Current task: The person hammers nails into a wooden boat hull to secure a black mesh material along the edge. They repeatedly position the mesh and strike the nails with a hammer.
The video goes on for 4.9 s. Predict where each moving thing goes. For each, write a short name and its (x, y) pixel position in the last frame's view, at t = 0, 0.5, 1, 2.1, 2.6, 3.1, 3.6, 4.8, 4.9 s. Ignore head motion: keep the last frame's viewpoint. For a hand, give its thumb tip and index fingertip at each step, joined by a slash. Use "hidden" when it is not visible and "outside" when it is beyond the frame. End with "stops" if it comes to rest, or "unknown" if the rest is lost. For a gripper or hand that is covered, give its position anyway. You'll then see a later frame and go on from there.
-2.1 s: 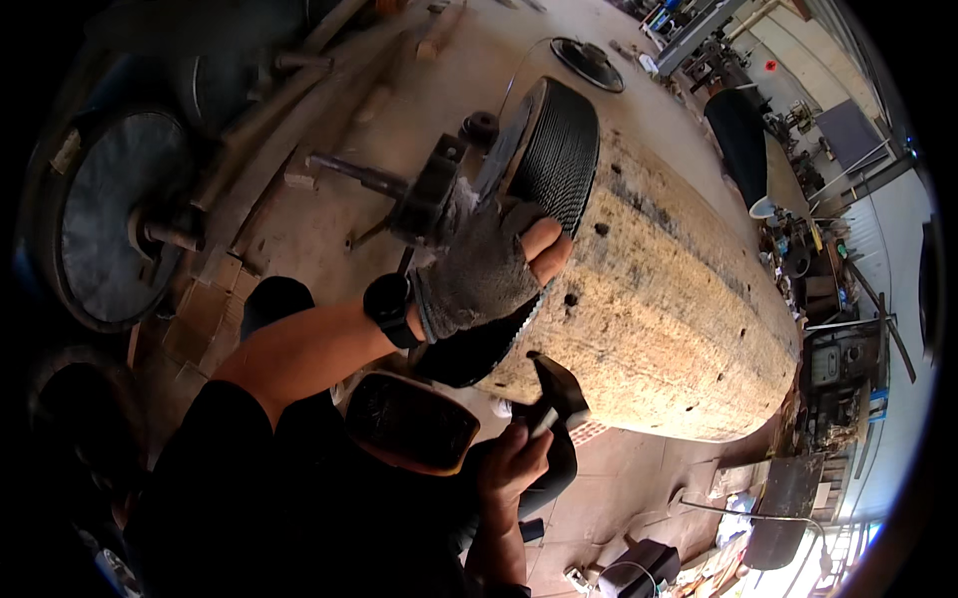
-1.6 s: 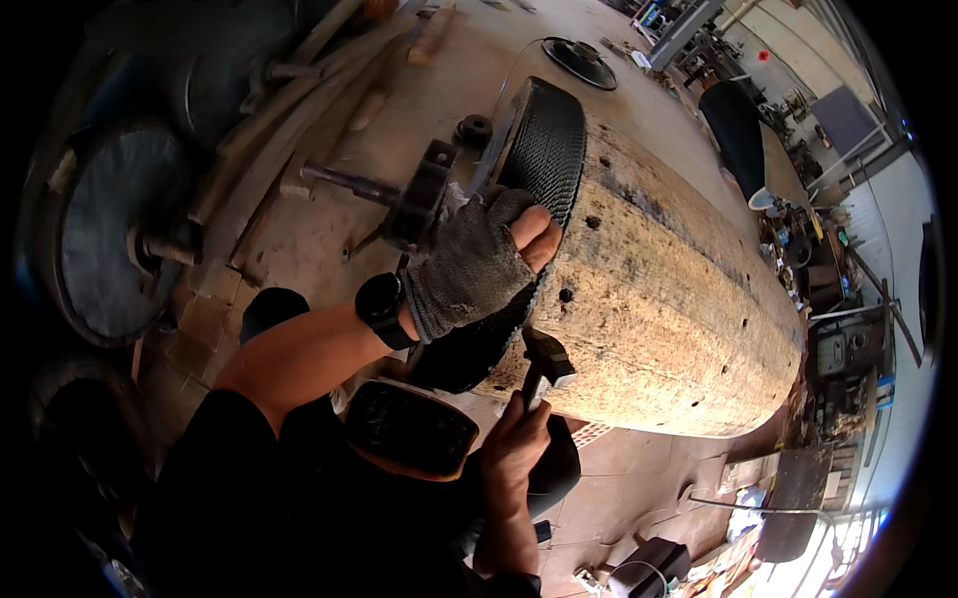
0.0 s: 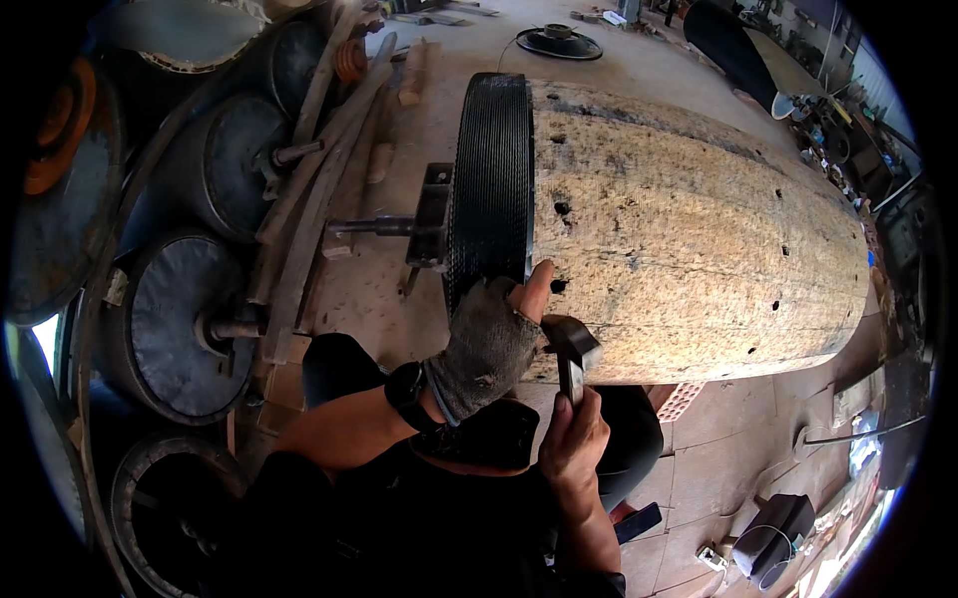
steel hammer: (570, 350) (581, 346) (618, 374) (582, 339) (588, 365) (640, 413) (623, 359) (584, 375) (591, 387)
large wooden drum with black band: (657, 239) (657, 239) (657, 239) (657, 239) (654, 226) (658, 227) (656, 223) (655, 262) (655, 262)
left hand: (532, 310)/(547, 257) (527, 336)/(538, 281) (509, 452)/(508, 440) (521, 393)/(527, 372) (515, 220)/(517, 195) (525, 219)/(530, 198) (523, 193)/(521, 194) (539, 353)/(549, 298) (536, 352)/(546, 297)
right hand: (562, 396)/(571, 388) (571, 395)/(579, 388) (573, 406)/(577, 412) (576, 388)/(582, 395) (567, 408)/(572, 415) (573, 404)/(577, 409) (585, 401)/(585, 394) (564, 422)/(577, 415) (564, 425)/(574, 424)

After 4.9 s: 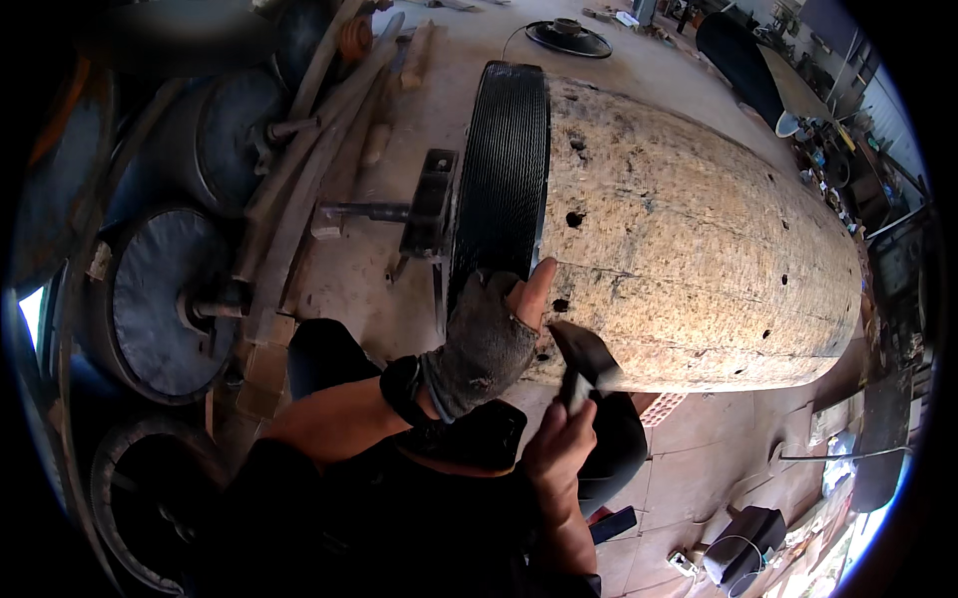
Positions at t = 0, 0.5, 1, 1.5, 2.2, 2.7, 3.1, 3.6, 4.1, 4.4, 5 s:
steel hammer: (584, 363) (626, 400) (574, 332) (642, 406) (647, 429) (608, 347) (569, 374) (566, 370) (569, 364) (577, 360) (588, 367)
large wooden drum with black band: (659, 239) (659, 239) (659, 239) (659, 239) (668, 240) (668, 242) (660, 260) stops
left hand: (530, 318)/(547, 254) (483, 455)/(482, 439) (494, 455)/(484, 447) (500, 432)/(508, 411) (542, 239)/(551, 221) (545, 219)/(558, 199) (519, 338)/(543, 316) (527, 353)/(555, 302) (534, 355)/(548, 299) (502, 456)/(510, 436) (504, 464)/(502, 454)
right hand: (552, 402)/(563, 402) (574, 418)/(569, 414) (552, 384)/(554, 393) (573, 428)/(571, 430) (570, 422)/(572, 422) (574, 397)/(580, 394) (549, 414)/(567, 411) (554, 417)/(566, 411) (555, 412)/(572, 402) (565, 408)/(569, 408) (569, 417)/(562, 419)

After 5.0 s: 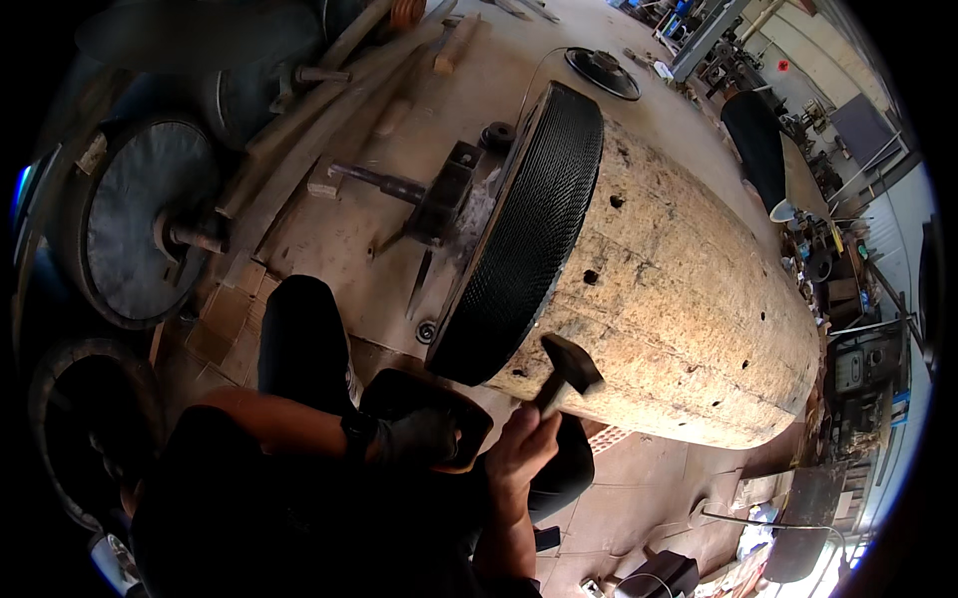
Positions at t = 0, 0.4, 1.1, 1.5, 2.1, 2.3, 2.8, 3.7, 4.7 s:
steel hammer: (567, 369) (588, 403) (588, 428) (545, 379) (532, 397) (533, 400) (557, 426) (564, 411) (553, 433)
large wooden drum with black band: (644, 289) (644, 289) (652, 296) (642, 295) (640, 314) stops
left hand: (455, 451)/(454, 440) (453, 451)/(454, 440) (547, 273)/(571, 256) (534, 258)/(573, 241) (502, 367)/(546, 345) (511, 374)/(548, 337) (487, 405)/(513, 372) (446, 457)/(442, 444) (495, 383)/(513, 366)
right hand: (539, 413)/(529, 415) (546, 433)/(537, 435) (534, 428)/(536, 427) (521, 413)/(534, 415) (508, 431)/(518, 435) (507, 437)/(518, 435) (524, 450)/(534, 442) (529, 447)/(536, 443) (518, 454)/(523, 450)

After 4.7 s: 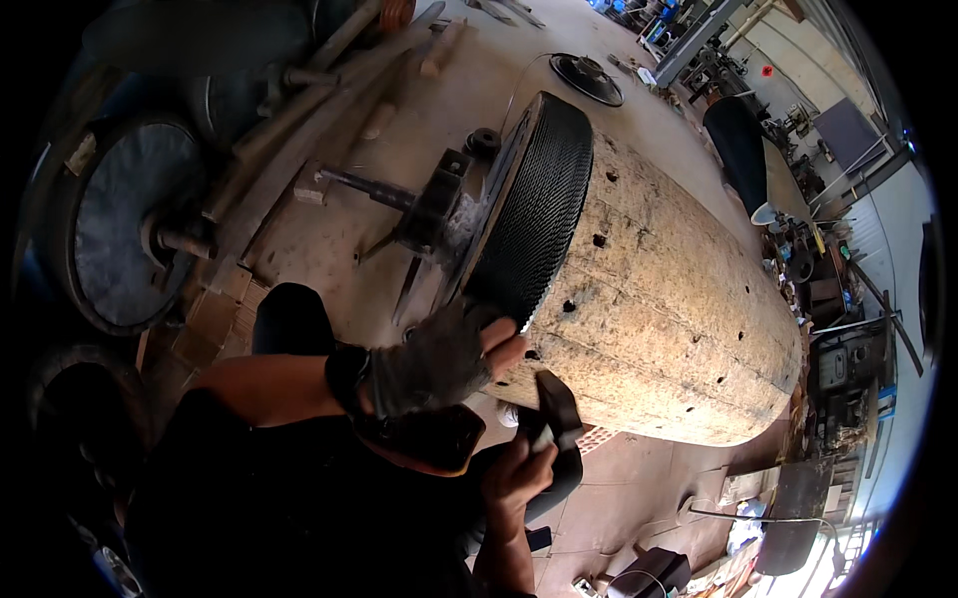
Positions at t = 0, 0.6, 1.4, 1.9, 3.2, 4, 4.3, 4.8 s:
steel hammer: (555, 413) (566, 417) (517, 404) (526, 405) (530, 405) (535, 409) (532, 395) (569, 436)
large wooden drum with black band: (632, 295) (635, 295) (619, 314) stops
left hand: (500, 356)/(518, 338) (551, 263)/(566, 251) (487, 377)/(521, 358) (502, 376)/(529, 333) (494, 378)/(524, 352) (499, 372)/(529, 337) (499, 379)/(527, 337) (424, 459)/(422, 448)
right hand: (521, 436)/(526, 431) (521, 417)/(532, 419) (495, 437)/(510, 436) (500, 440)/(519, 429) (511, 442)/(516, 440) (514, 442)/(527, 440) (514, 442)/(524, 439) (536, 457)/(540, 452)

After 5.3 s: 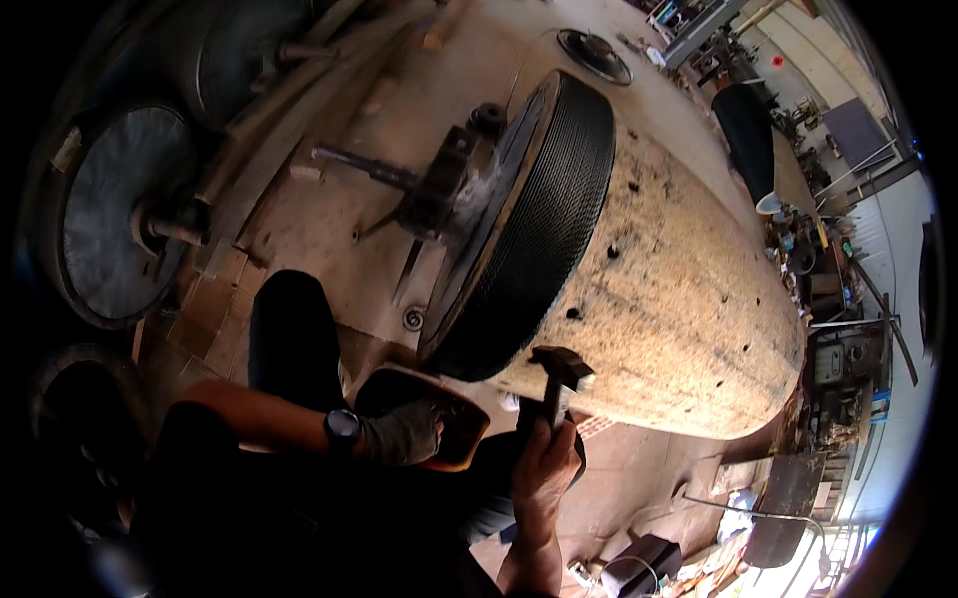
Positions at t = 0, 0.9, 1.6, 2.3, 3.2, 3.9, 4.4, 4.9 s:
steel hammer: (560, 375) (578, 400) (556, 367) (542, 386) (541, 397) (533, 391) (540, 407) (572, 468)
large wooden drum with black band: (644, 284) (644, 284) (650, 278) (634, 307) stops
left hand: (431, 440)/(427, 430) (434, 447)/(435, 434) (563, 266)/(586, 255) (549, 293)/(591, 278) (517, 380)/(547, 339) (433, 452)/(448, 427) (421, 445)/(414, 436) (424, 441)/(416, 433)
right hand: (545, 417)/(548, 423) (539, 423)/(543, 430) (531, 405)/(536, 407) (519, 421)/(529, 422) (520, 440)/(531, 431) (510, 431)/(521, 426) (517, 435)/(516, 432) (523, 466)/(516, 459)

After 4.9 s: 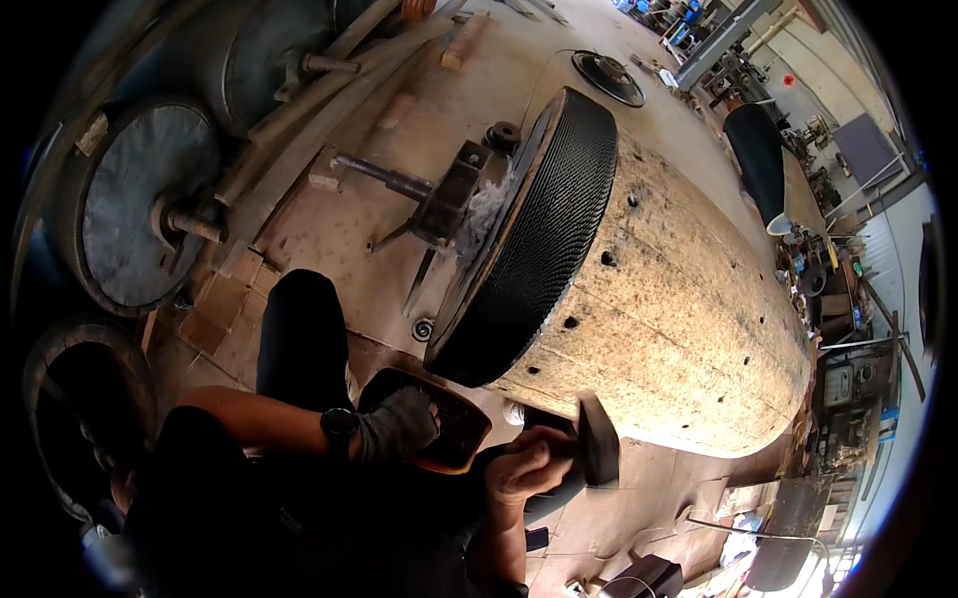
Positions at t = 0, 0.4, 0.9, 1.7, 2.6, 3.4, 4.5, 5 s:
steel hammer: (593, 443) (603, 500) (564, 379) (548, 388) (553, 392) (563, 383) (549, 389) (572, 477)
left hand: (435, 423)/(426, 415) (447, 418)/(455, 398) (569, 263)/(591, 246) (510, 370)/(552, 353) (518, 380)/(555, 343) (447, 451)/(439, 440) (565, 278)/(586, 258) (565, 260)/(584, 251)
right hand: (541, 438)/(534, 433) (550, 449)/(547, 437) (531, 416)/(539, 415) (516, 423)/(534, 422) (524, 430)/(534, 430) (537, 428)/(533, 431) (522, 419)/(527, 423) (532, 444)/(529, 441)

